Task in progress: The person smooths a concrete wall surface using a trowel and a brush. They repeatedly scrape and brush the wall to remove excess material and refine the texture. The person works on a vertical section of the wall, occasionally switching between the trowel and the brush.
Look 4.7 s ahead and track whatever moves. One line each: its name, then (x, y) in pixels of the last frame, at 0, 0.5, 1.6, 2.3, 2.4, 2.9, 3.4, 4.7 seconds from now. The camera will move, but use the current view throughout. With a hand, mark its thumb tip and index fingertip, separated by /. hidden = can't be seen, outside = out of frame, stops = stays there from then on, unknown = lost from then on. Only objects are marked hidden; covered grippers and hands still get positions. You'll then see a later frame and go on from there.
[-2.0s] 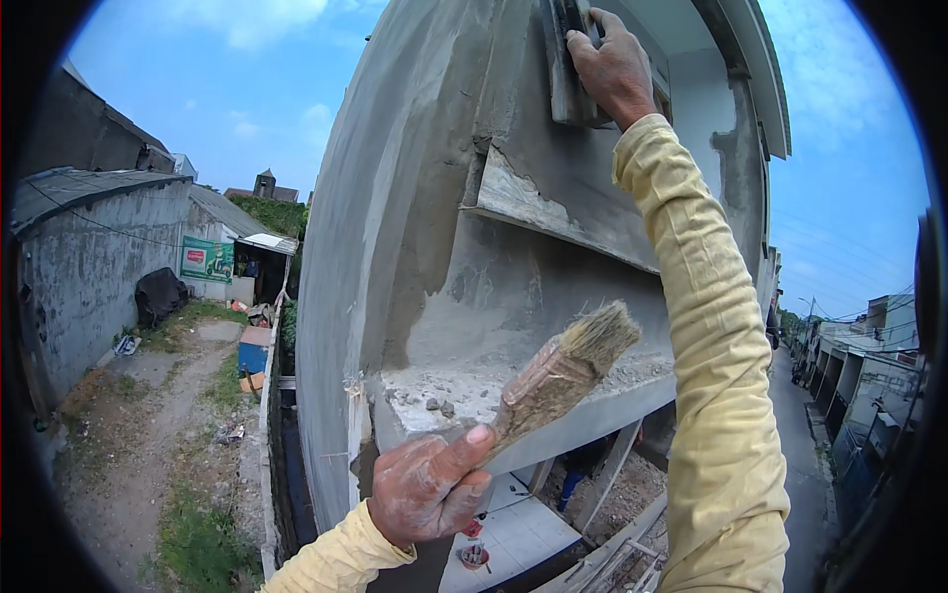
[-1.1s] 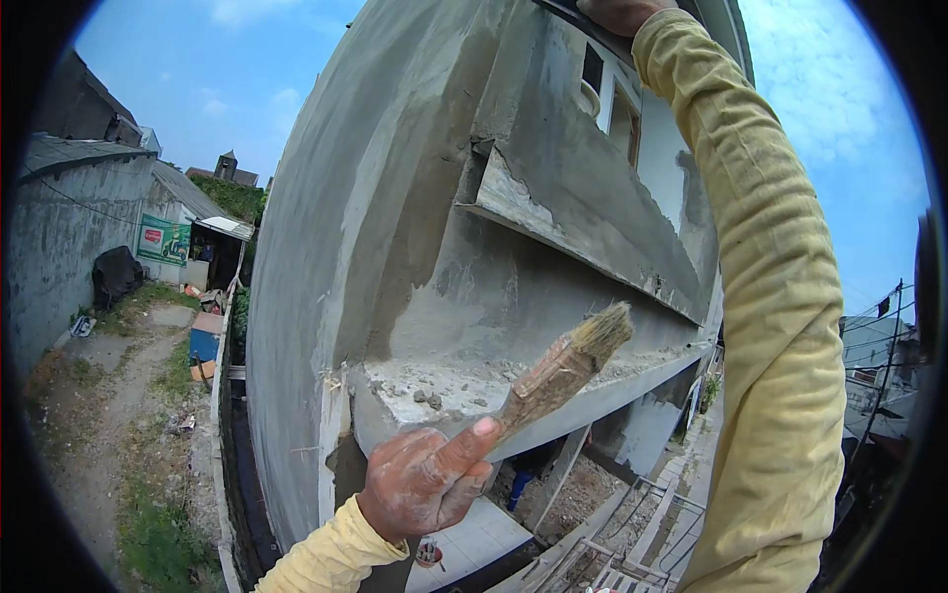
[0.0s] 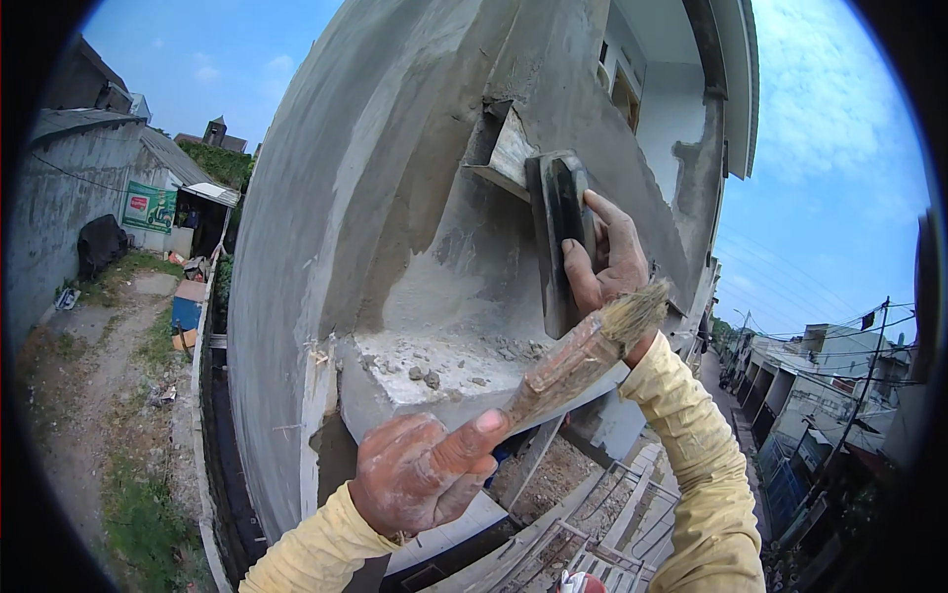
black plastering trowel: (563, 240) (575, 62) (551, 54) (595, 8) (571, 24) (544, 18) (551, 45) outside
worn paintbrush: (570, 368) (613, 381) (618, 396) (617, 392) (610, 386) (606, 382) (596, 370) (458, 539)
left hand: (492, 460)/(494, 411) (500, 454)/(540, 417) (504, 458)/(547, 424) (508, 454)/(551, 422) (502, 452)/(544, 419) (500, 449)/(543, 412) (491, 449)/(534, 408) (513, 466)/(482, 416)
right hand: (570, 234)/(589, 185) (601, 60)/(579, 27) (564, 29)/(552, 28) (555, 6)/(550, 7) (542, 16)/(534, 21) (531, 12)/(533, 13) (553, 30)/(547, 24) outside

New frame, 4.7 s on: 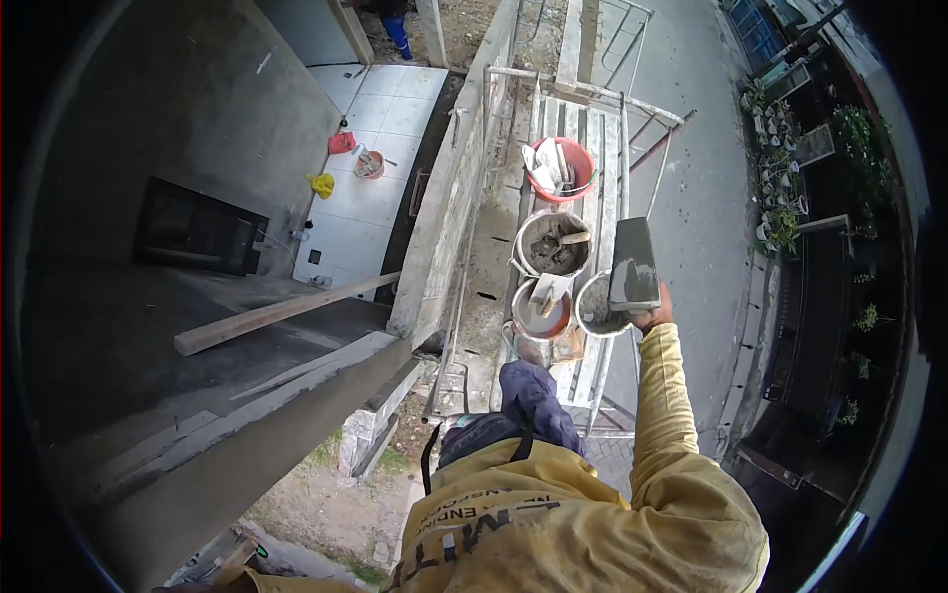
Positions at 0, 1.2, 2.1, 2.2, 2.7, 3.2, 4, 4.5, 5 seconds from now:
black plastering trowel: (634, 265) (541, 275) hidden hidden hidden hidden hidden hidden hidden
worn paintbrush: (237, 557) (439, 447) (381, 447) (383, 449) (357, 470) (351, 489) (353, 499) stops
right hand: (622, 289)/(622, 277) (555, 272)/(544, 275) unknown

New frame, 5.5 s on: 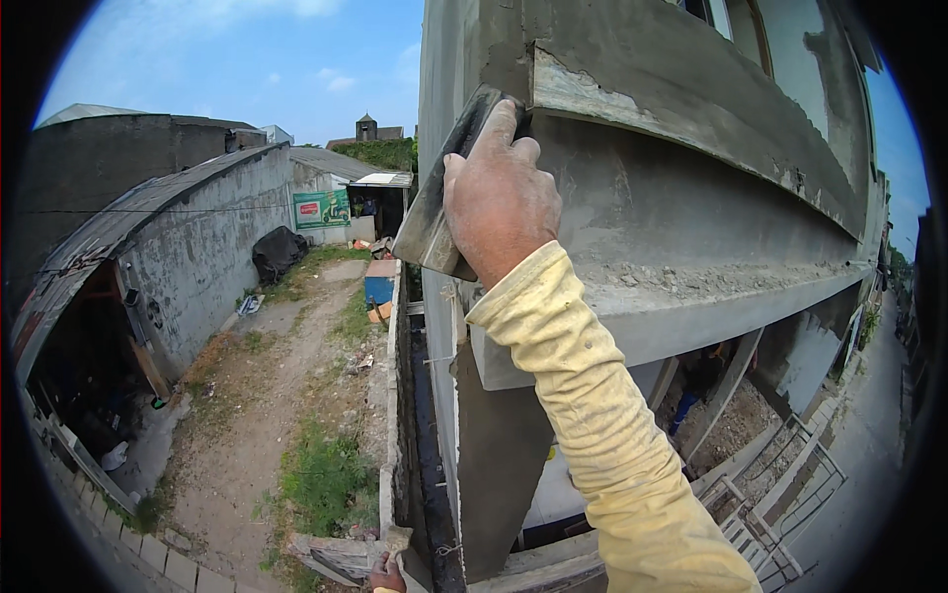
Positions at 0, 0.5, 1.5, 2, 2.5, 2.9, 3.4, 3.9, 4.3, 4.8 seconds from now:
black plastering trowel: (452, 185) (447, 116) (506, 162) (619, 199) (587, 237) (522, 185) (508, 153) (516, 171) (509, 152) (494, 41)
worn paintbrush: (394, 543) (360, 469) (383, 502) (404, 503) (410, 510) (430, 495) (413, 489) (413, 497) (414, 504) (422, 510)
left hand: (389, 550)/(386, 543) (356, 504)/(351, 488) (378, 533)/(372, 521) (399, 532)/(394, 520) (408, 540)/(401, 528) (424, 528)/(417, 515) (409, 522)/(401, 511) (409, 530)/(402, 518) (411, 533)/(405, 522) (419, 540)/(413, 528)
right hand: (453, 164)/(521, 118) (444, 91)/(505, 43) (538, 182)/(514, 123) (640, 214)/(610, 174) (614, 244)/(574, 211) (555, 195)/(515, 162) (538, 174)/(508, 125) (548, 191)/(516, 141) (549, 141)/(487, 128) (446, 63)/(386, 63)

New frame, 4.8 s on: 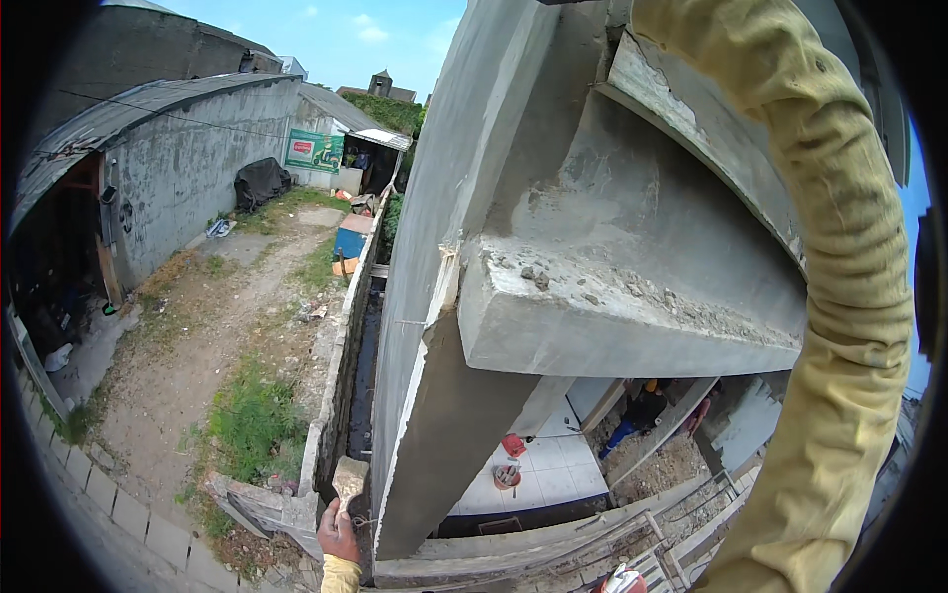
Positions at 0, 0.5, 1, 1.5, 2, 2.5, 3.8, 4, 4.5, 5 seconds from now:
black plastering trowel: (570, 3) (564, 147) (570, 152) (696, 255) (752, 330) (715, 325) (742, 328) (735, 339) (758, 361) (742, 354)
worn paintbrush: (348, 483) (346, 488) (325, 459) (498, 3) (474, 187) outside outside outside outside outside
left hand: (341, 515)/(336, 501) (341, 521)/(333, 507) (322, 499)/(315, 483) (456, 47)/(439, 29) (430, 217)/(427, 189) (490, 17)/(472, 16) outside outside (542, 3)/outside outside
right hand: (513, 6)/outside (602, 171)/(560, 130) (596, 177)/(567, 134) (716, 284)/(719, 234) (766, 353)/(777, 305) (730, 349)/(742, 303) (753, 355)/(773, 308) (742, 366)/(764, 320) (766, 384)/(783, 337) (751, 379)/(768, 332)

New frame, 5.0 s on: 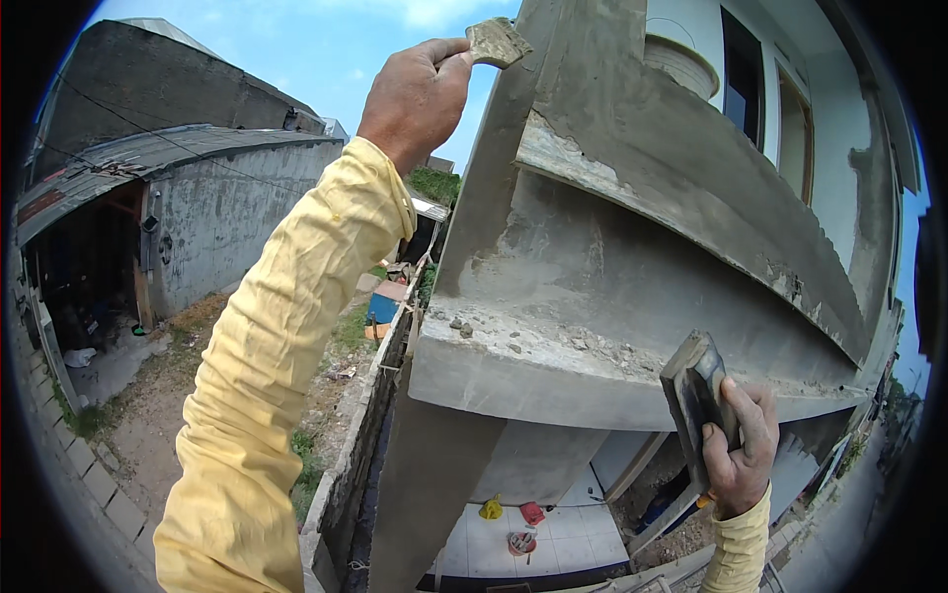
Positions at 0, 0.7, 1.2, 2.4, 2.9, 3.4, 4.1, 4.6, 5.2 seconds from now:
black plastering trowel: (701, 408) (663, 240) (687, 312) (752, 396) (770, 403) (775, 413) (780, 420) (768, 420) (766, 420)
worn paintbrush: (489, 44) (372, 131) (429, 67) (452, 31) (464, 17) (462, 29) (469, 27) (470, 33) (456, 34)
left hand: (469, 56)/(458, 46) (327, 191)/(331, 158) (405, 118)/(402, 99) (515, 54)/(512, 53) (514, 49)/(510, 44) (518, 54)/(514, 47) (521, 55)/(516, 47) (514, 44)/(509, 37) (513, 50)/(507, 45)
right hand: (715, 434)/(727, 382) (686, 242)/(701, 164) (706, 321)/(732, 251) (765, 396)/(789, 350) (780, 407)/(803, 363) (787, 418)/(812, 373) (791, 421)/(814, 376) (780, 424)/(801, 379) (775, 426)/(797, 378)

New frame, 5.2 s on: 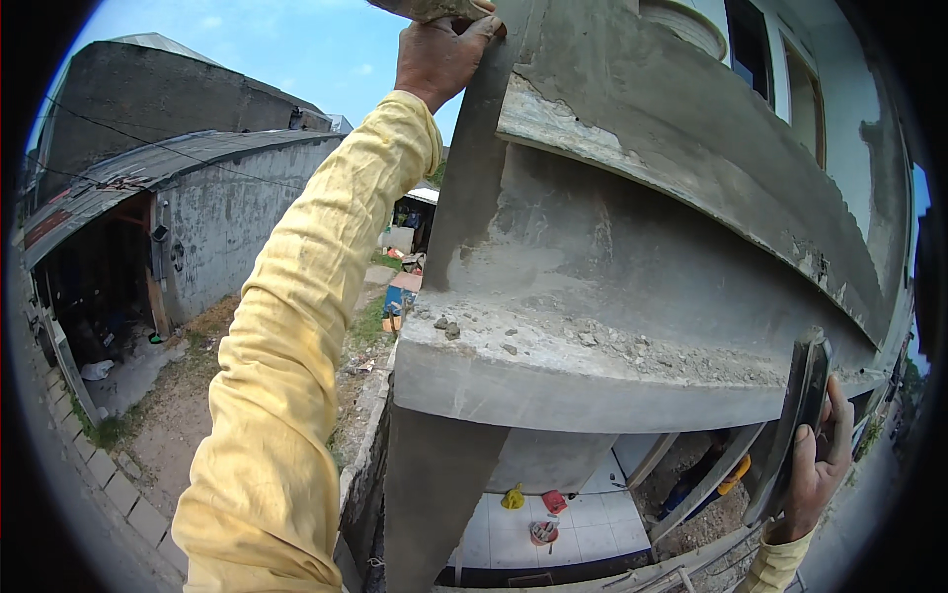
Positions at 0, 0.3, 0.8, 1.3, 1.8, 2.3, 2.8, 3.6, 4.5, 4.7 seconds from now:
black plastering trowel: (795, 423) (793, 420) (786, 415) (771, 393) (764, 397) (771, 386) (657, 84) (660, 45) hidden hidden
worn paintbrush: (432, 7) (430, 11) (460, 3) (415, 1) (480, 17) (377, 246) (374, 331) (411, 355) (647, 375) (649, 378)
left hand: (496, 17)/(490, 14) (499, 21)/(494, 17) (507, 19)/(501, 12) (465, 42)/(460, 66) (486, 30)/(463, 67) (351, 292)/(325, 333) (359, 397)/(369, 434) (396, 429)/(380, 438) (581, 425)/(553, 406) (583, 425)/(556, 407)
right hand: (806, 430)/(829, 375) (805, 430)/(827, 374) (798, 426)/(820, 372) (786, 414)/(810, 346) (777, 416)/(803, 350) (782, 395)/(808, 323) (677, 77)/(658, 12) (695, 41)/outside unknown

